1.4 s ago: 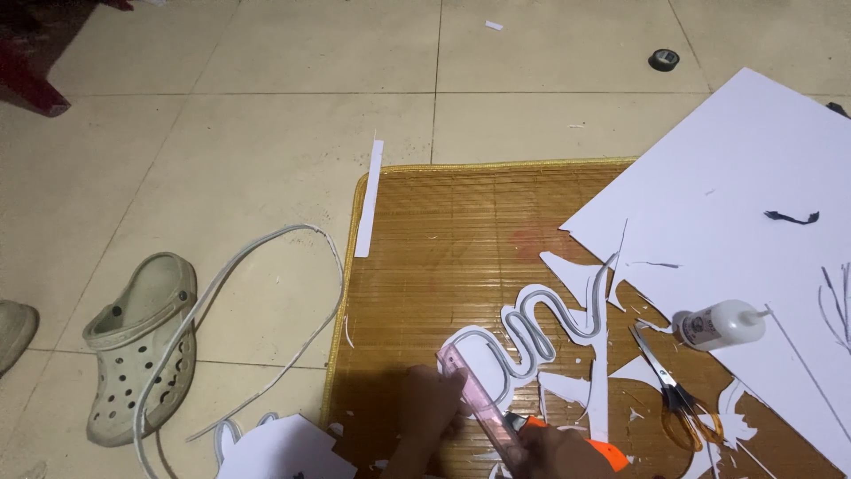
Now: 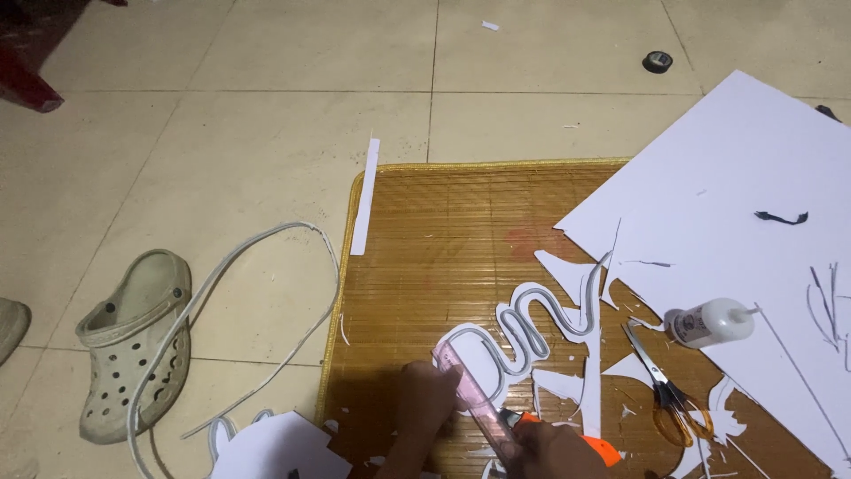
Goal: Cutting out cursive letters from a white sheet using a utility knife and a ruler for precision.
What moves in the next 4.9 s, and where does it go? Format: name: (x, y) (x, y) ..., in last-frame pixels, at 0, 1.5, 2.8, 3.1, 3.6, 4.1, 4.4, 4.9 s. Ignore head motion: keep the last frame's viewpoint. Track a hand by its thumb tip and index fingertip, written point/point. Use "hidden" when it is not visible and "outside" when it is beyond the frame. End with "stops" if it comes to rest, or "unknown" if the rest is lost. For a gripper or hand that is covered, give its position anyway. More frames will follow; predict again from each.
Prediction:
pink transparent ruler: (491, 423) (491, 426) (466, 403) (474, 413) (494, 428) (487, 423) (494, 428) (437, 460)
green and black drawing compass with pencil: hidden hidden (654, 399) (649, 386) (652, 365) (652, 368) (653, 387) (635, 394)
left hand: (452, 371)/(449, 388) (451, 370)/(449, 382) (444, 376)/(434, 390) (446, 370)/(434, 384) (452, 371)/(441, 379) (450, 371)/(441, 377) (454, 359)/(445, 387) (558, 473)/outside
right hand: (502, 445)/(516, 457) (618, 355)/(634, 362) outside (675, 418)/(675, 395) (664, 405)/(665, 388) (677, 383)/(663, 373) (665, 435)/(652, 396) outside/(643, 432)

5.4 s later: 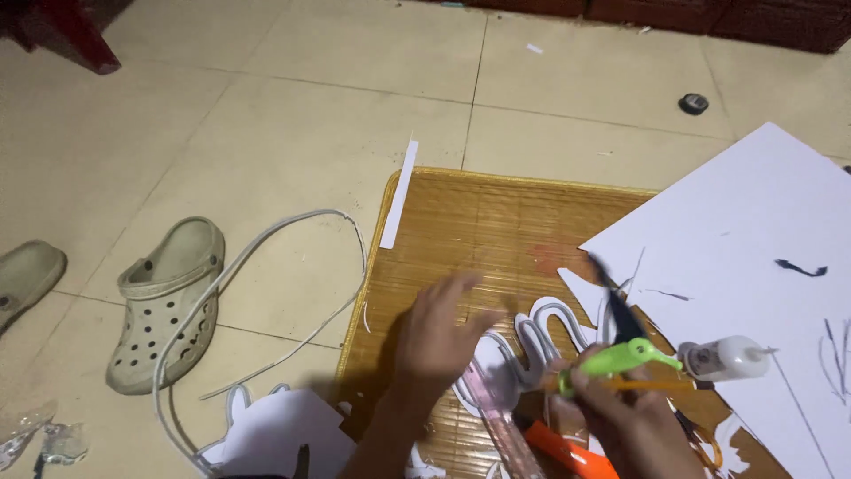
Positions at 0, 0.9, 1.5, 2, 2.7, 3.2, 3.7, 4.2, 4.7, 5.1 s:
pink transparent ruler: (505, 436) (496, 395) (492, 396) (487, 398) (540, 349) (541, 322) (536, 327) stops
green and black drawing compass with pencil: (616, 358) (526, 357) (519, 358) (602, 362) (626, 342) (625, 327) (611, 328) stops
left hand: (496, 310)/(478, 278) (460, 380)/(461, 333) (463, 378)/(462, 333) (439, 330)/(445, 334) (453, 388)/(464, 387) (459, 390)/(459, 387) stops
right hand: (575, 382)/(569, 370) (494, 362)/(505, 373) (489, 362)/(503, 378) (565, 364)/(562, 358) (576, 344)/(582, 347) (567, 324)/(588, 318) (560, 336)/(574, 347) (560, 337)/(569, 339) stops

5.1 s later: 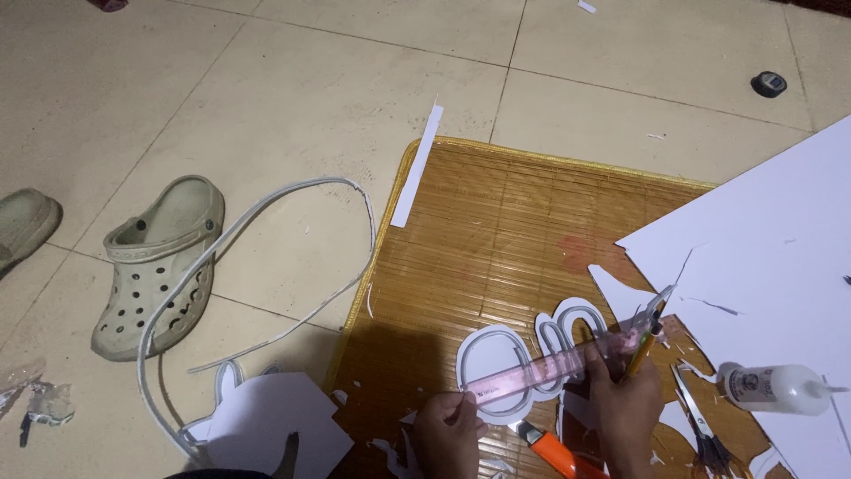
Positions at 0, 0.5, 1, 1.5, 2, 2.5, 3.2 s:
green and black drawing compass with pencil: (648, 338) (650, 338) (644, 336) (655, 321) (539, 335) (530, 336) (523, 344)
right hand: (592, 355)/(604, 358) (594, 358)/(617, 376) (591, 358)/(614, 375) (626, 319)/(616, 322) (508, 369)/(514, 369) (507, 373)/(518, 381) (504, 379)/(515, 384)

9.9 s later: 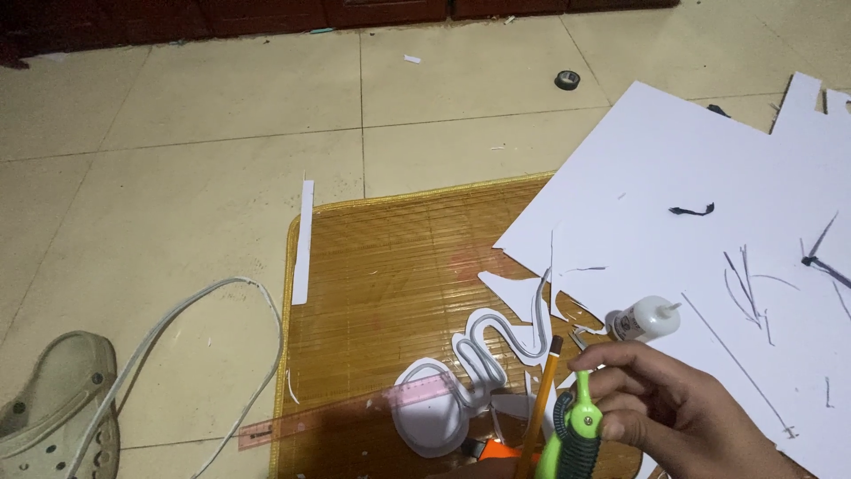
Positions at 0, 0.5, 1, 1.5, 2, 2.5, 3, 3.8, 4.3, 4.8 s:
pink transparent ruler: (348, 411) (348, 411) (310, 424) (287, 418) stops
green and black drawing compass with pencil: (570, 431) (532, 442) (513, 375) (434, 395) (430, 398) (428, 398) (423, 398) (399, 403) (399, 405) (403, 398)
right hand: (604, 425)/(578, 371) (561, 435)/(548, 394) (548, 389)/(547, 370) (460, 411)/(461, 387) (453, 411)/(454, 385) (454, 409)/(455, 384) (447, 412)/(448, 386) (424, 412)/(406, 390) (427, 406)/(409, 389) (435, 403)/(405, 383)

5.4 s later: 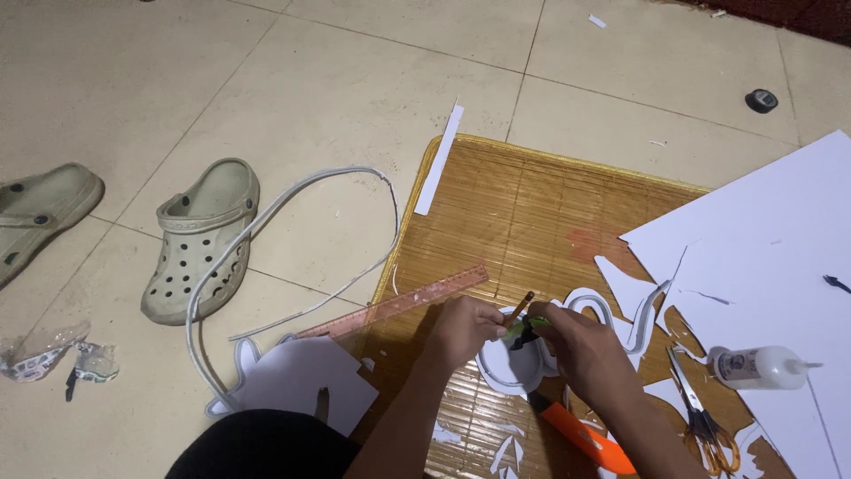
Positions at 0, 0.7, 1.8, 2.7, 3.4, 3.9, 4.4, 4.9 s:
left hand: (500, 331)/(503, 328) (500, 331)/(506, 321) (497, 328)/(510, 325) (470, 325)/(476, 327) (463, 320)/(464, 330) (464, 322)/(457, 329) stops
right hand: (550, 344)/(532, 316) (548, 342)/(534, 316) (574, 333)/(527, 330) (545, 319)/(521, 330) (547, 319)/(530, 323) (569, 333)/(530, 326) (578, 336)/(532, 323) (576, 339)/(551, 334)

